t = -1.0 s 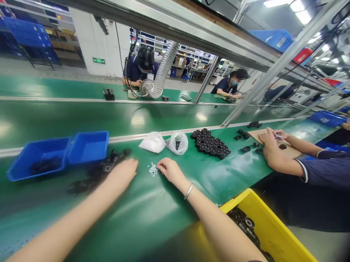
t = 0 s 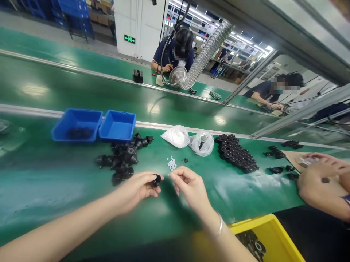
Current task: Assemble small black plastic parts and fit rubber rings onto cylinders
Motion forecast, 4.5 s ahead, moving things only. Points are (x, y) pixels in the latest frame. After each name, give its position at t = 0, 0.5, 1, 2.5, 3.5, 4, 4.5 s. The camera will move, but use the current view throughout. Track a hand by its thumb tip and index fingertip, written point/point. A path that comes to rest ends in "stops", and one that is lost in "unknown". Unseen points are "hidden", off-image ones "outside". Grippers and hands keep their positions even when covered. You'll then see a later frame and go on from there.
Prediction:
left hand: (158, 175)/(161, 180) (156, 172)/(159, 179) (155, 172)/(164, 178) (162, 180)/(166, 178) (159, 189)/(164, 179) stops
right hand: (173, 173)/(173, 178) (159, 181)/(158, 185) (160, 185)/(158, 188) (190, 162)/(189, 163) (160, 186)/(155, 184) (160, 193)/(153, 181) (164, 196)/(154, 183)

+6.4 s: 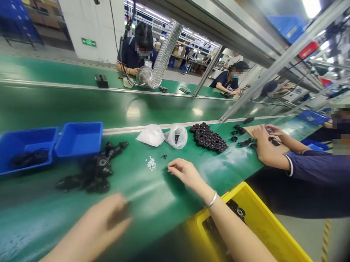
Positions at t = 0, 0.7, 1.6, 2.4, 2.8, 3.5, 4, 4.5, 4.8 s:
black plastic cylinder: hidden (128, 188) (130, 187) (137, 188) (138, 190) (140, 191) (139, 188) stops
left hand: (133, 217)/(124, 219) (127, 173)/(132, 192) (134, 184)/(135, 186) (135, 195)/(141, 183) (134, 197)/(142, 184) (140, 193)/(144, 183) (139, 191)/(143, 183) (136, 194)/(142, 184) (134, 194)/(141, 182)
right hand: (172, 166)/(171, 166) (145, 158)/(146, 159) (148, 159)/(148, 162) (139, 189)/(134, 187) (138, 192)/(132, 189) (165, 158)/(164, 160) (149, 174)/(148, 176) (141, 191)/(133, 187) (142, 197)/(131, 185)

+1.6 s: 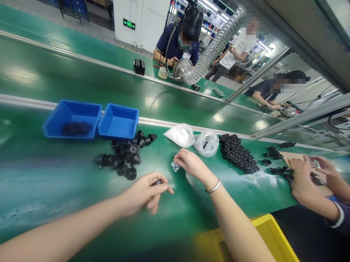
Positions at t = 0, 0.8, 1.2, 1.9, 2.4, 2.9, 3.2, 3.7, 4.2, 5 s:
black plastic cylinder: (157, 183) (162, 186) (162, 188) (163, 189) (163, 186) (162, 186) (162, 185) (163, 185) (161, 184) (170, 197)
left hand: (168, 185)/(166, 185) (163, 194)/(169, 183) (160, 195)/(169, 184) (168, 194)/(171, 184) (167, 192)/(170, 183) (163, 193)/(169, 184) (161, 192)/(168, 182) (161, 192)/(168, 181) (163, 191)/(169, 181) (170, 205)/(175, 184)
right hand: (175, 159)/(176, 162) (167, 189)/(163, 186) (166, 192)/(160, 187) (192, 164)/(190, 164) (179, 177)/(177, 178) (168, 191)/(161, 185) (167, 197)/(160, 183) (167, 199)/(161, 183) (170, 196)/(164, 180) (174, 205)/(173, 189)

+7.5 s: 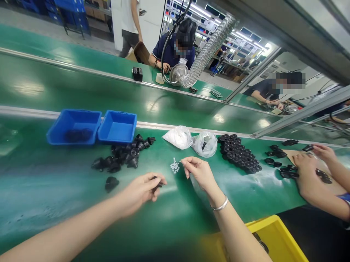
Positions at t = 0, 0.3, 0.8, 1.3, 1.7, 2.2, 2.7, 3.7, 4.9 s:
small white plastic piece: (180, 162) (169, 180) (160, 186) hidden hidden hidden hidden hidden hidden
left hand: (163, 179)/(165, 181) (166, 189)/(167, 177) (158, 193)/(166, 180) (157, 193)/(167, 180) (165, 193)/(168, 182) (165, 193)/(168, 183) (164, 194)/(168, 182) (157, 192)/(165, 179) (169, 213)/(172, 192)
right hand: (183, 160)/(181, 164) (173, 179)/(173, 184) (164, 192)/(158, 189) (163, 195)/(156, 190) (194, 167)/(192, 168) (190, 165)/(188, 165) (186, 167)/(187, 169) (164, 199)/(156, 183) (186, 207)/(187, 193)

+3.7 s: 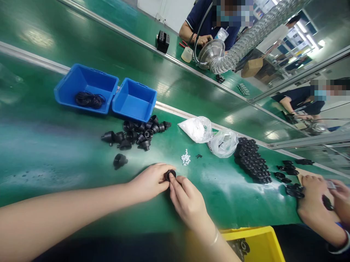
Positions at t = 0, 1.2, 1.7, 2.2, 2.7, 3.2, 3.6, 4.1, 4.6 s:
black plastic cylinder: (170, 175) hidden (283, 207) hidden hidden hidden hidden hidden hidden
black plastic cylinder: (120, 161) hidden hidden hidden (183, 187) (173, 177) (172, 176) stops
small white plastic piece: hidden hidden hidden hidden hidden hidden (192, 158) (182, 172) hidden
left hand: (167, 182)/(178, 170) (177, 205)/(181, 184) unknown
right hand: (172, 189)/(168, 173) (194, 203)/(197, 190) (281, 201)/(286, 202) (222, 174)/(220, 172) (196, 157)/(194, 160) (195, 158)/(194, 162) (196, 158)/(194, 162) (186, 175)/(183, 179) (174, 182)/(169, 179)

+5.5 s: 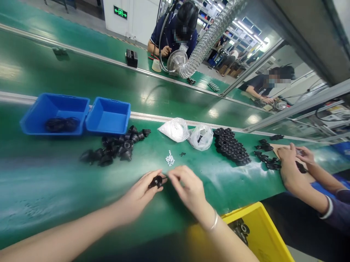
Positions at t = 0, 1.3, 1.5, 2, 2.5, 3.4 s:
left hand: (157, 185)/(163, 171) (159, 186)/(162, 179) stops
right hand: (173, 175)/(169, 174) (172, 170)/(171, 173) (159, 183)/(156, 184) (160, 192)/(152, 182) (162, 193)/(153, 179) (162, 195)/(152, 182)

